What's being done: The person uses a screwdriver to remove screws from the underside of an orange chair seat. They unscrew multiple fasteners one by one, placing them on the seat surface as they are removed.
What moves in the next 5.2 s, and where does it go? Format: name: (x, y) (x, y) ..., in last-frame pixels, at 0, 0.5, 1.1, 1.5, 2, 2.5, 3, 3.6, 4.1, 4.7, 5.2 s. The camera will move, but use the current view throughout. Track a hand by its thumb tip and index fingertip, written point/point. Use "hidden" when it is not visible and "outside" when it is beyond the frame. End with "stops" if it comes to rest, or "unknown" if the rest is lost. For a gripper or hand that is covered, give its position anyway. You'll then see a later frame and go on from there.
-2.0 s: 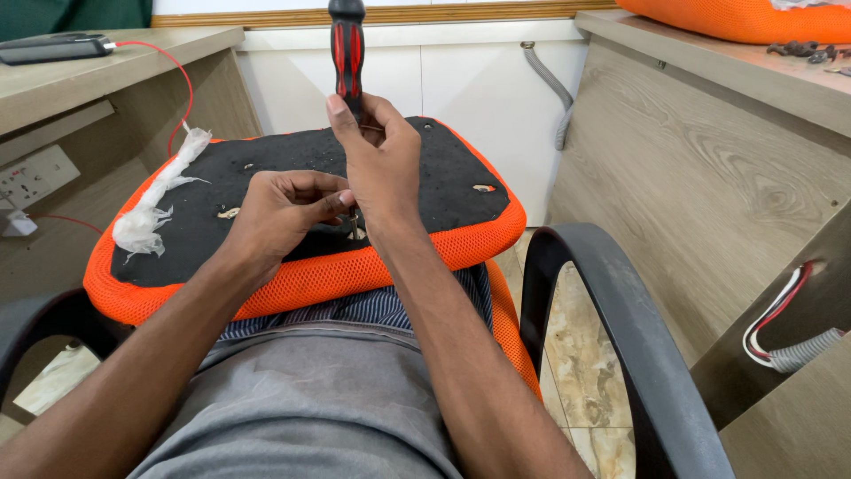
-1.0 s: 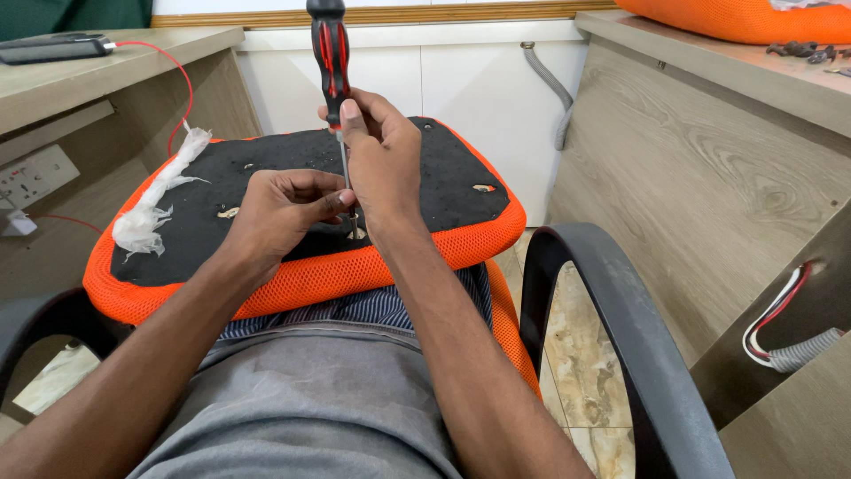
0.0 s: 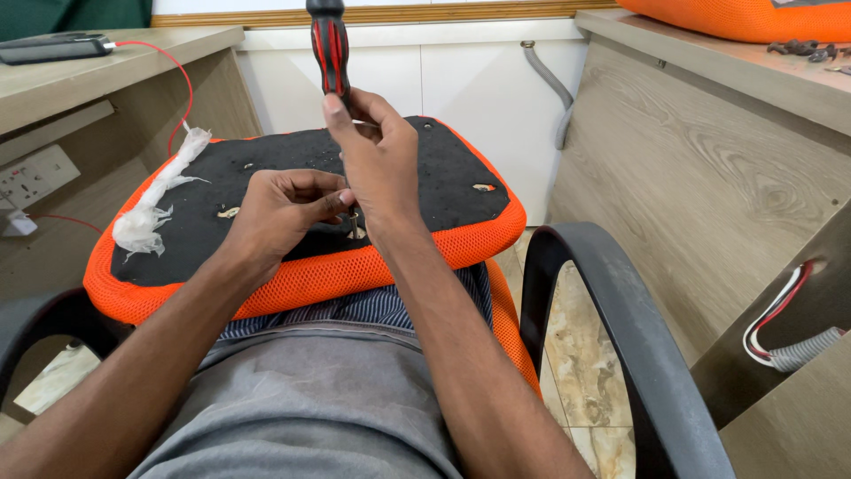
right hand: (334, 106)/(334, 96) (333, 105)/(331, 92) (352, 101)/(331, 97) (349, 98)/(338, 88) (331, 99)/(328, 100) (340, 97)/(337, 96) (346, 92)/(330, 103) (336, 96)/(328, 93) (348, 99)/(330, 93) (326, 104)/(326, 101) (327, 111)/(328, 100)

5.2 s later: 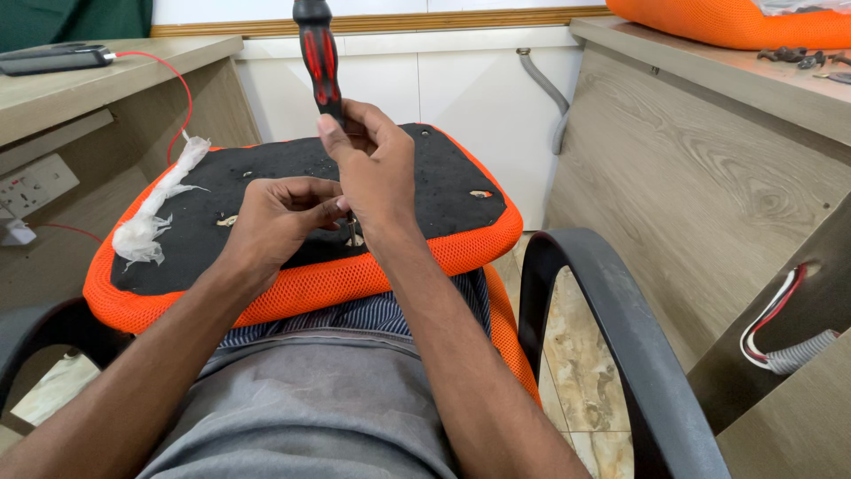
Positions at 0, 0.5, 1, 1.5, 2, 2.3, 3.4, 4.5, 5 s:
right hand: (326, 121)/(327, 110) (333, 109)/(330, 97) (343, 110)/(332, 100) (332, 111)/(331, 104) (326, 116)/(328, 110) (353, 110)/(335, 103) (345, 113)/(327, 104) (329, 116)/(329, 101) (338, 110)/(326, 100)

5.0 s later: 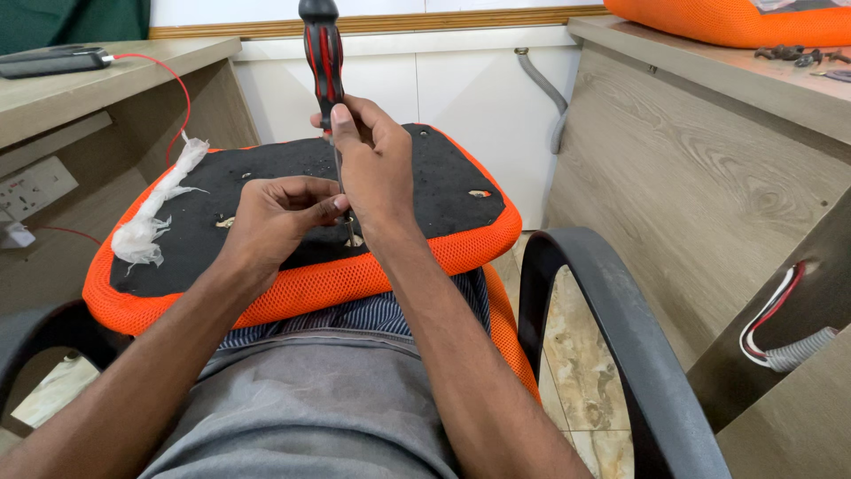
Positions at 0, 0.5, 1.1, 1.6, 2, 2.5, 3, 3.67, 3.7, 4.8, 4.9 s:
right hand: (335, 110)/(323, 101) (321, 118)/(326, 109) (327, 115)/(324, 108) (332, 114)/(326, 107) (329, 115)/(328, 108) (335, 111)/(329, 98) (324, 114)/(330, 96) (318, 114)/(324, 105) (313, 117)/(323, 109) (333, 108)/(329, 98) (342, 108)/(328, 98)

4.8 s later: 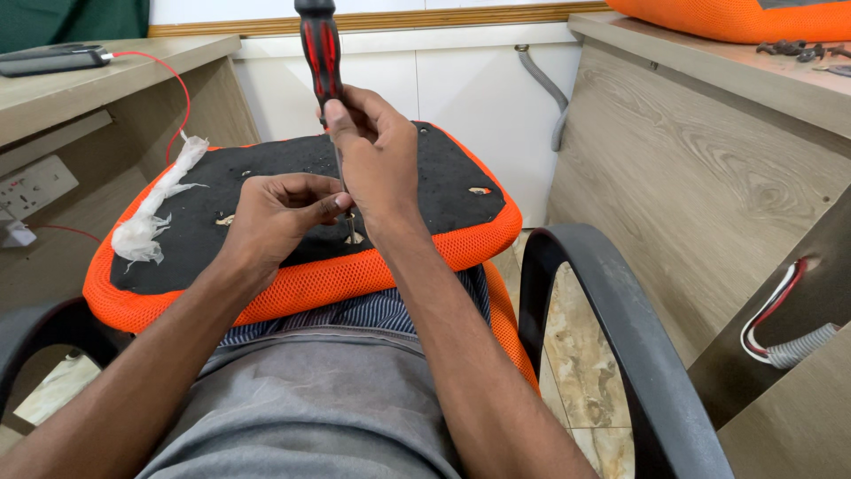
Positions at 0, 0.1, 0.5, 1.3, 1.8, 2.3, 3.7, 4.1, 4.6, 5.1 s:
red and black screwdriver: (331, 102) (333, 102) (334, 102) (342, 102) (394, 88) (423, 136) (483, 170) (490, 171) (487, 236) (478, 240)
orange chair seat with black underside: (306, 214) (306, 214) (306, 214) (306, 214) (306, 214) (306, 214) (300, 209) (290, 204) stops
metal screw: (352, 226) (352, 226) (352, 226) (351, 226) (350, 210) (294, 213) hidden hidden (237, 194) (237, 194)
left hand: (344, 201)/(348, 192) (344, 201)/(348, 192) (342, 201)/(349, 191) (348, 206)/(351, 194) (353, 222)/(354, 217) (280, 223)/(292, 210) (344, 231)/(334, 193) (281, 208)/(279, 194) (221, 198)/(216, 187) (164, 212)/(173, 209)
right hand: (330, 102)/(326, 92) (339, 102)/(325, 92) (330, 107)/(321, 94) (346, 103)/(335, 88) (398, 90)/(396, 73) (395, 145)/(405, 125) (474, 175)/(484, 175) (478, 174)/(487, 183) (455, 187)/(467, 210) (434, 194)/(456, 224)

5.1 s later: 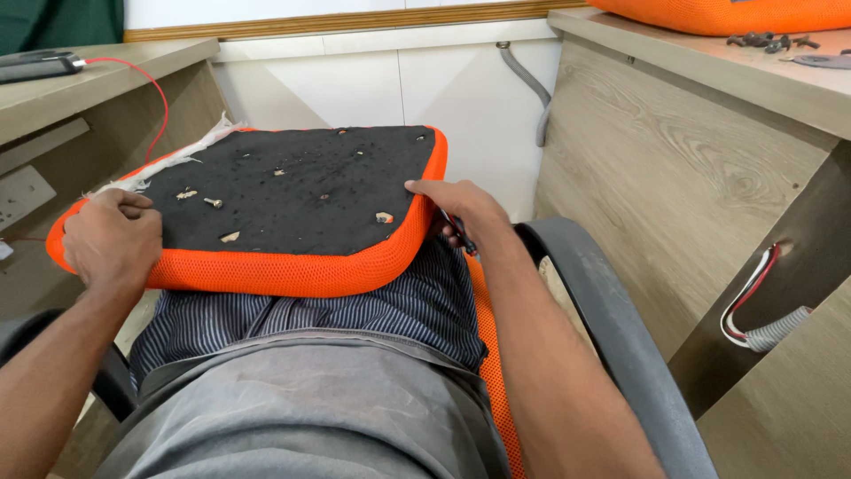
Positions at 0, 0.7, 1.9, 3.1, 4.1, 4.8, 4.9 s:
red and black screwdriver: (460, 234) (459, 243) (341, 135) (293, 140) (295, 144) (283, 148) (283, 148)
orange chair seat with black underside: (266, 202) (254, 220) (249, 213) stops
metal screw: (386, 217) (386, 217) (386, 217) (327, 252) (326, 257) stops
left hand: (139, 216)/(148, 213) (161, 219)/(147, 211) (335, 231)/(345, 224) (315, 233)/(322, 234) (317, 246)/(323, 239) stops
right hand: (415, 190)/(438, 219) (388, 217)/(409, 231) (305, 67)/(313, 91) (281, 76)/(251, 93) (269, 110)/(273, 118) (246, 123)/(253, 126) (250, 121)/(253, 110)

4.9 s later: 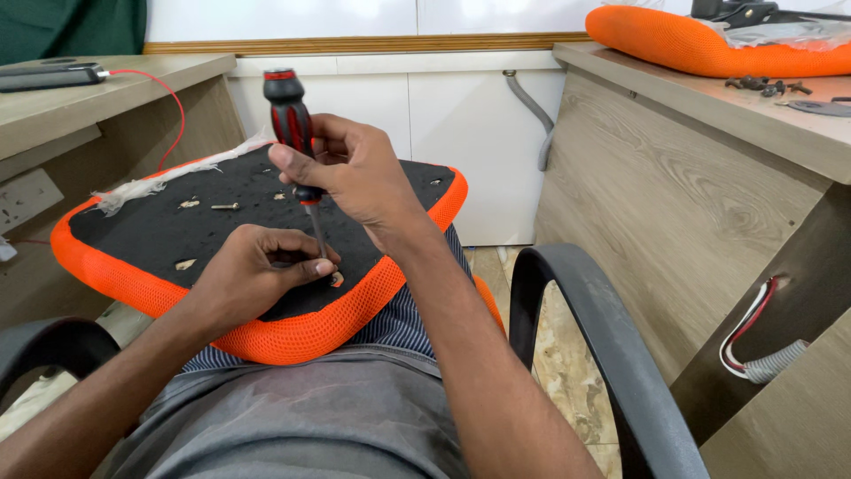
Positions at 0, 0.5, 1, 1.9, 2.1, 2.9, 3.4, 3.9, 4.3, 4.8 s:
red and black screwdriver: (304, 176) (316, 169) (321, 174) (322, 170) (306, 169) (305, 167) (315, 167) stops
left hand: (328, 269)/(337, 261) (328, 262)/(338, 258) (331, 267)/(337, 260) (324, 249)/(335, 257) (320, 242)/(333, 250) (324, 250)/(334, 249) stops
right hand: (277, 150)/(278, 139) (293, 159)/(289, 137) (331, 172)/(319, 166) (312, 154)/(299, 141) (313, 154)/(298, 143) (307, 152)/(293, 146) (306, 148)/(298, 143) (317, 140)/(300, 145) (321, 136)/(305, 138) (322, 137)/(306, 134)

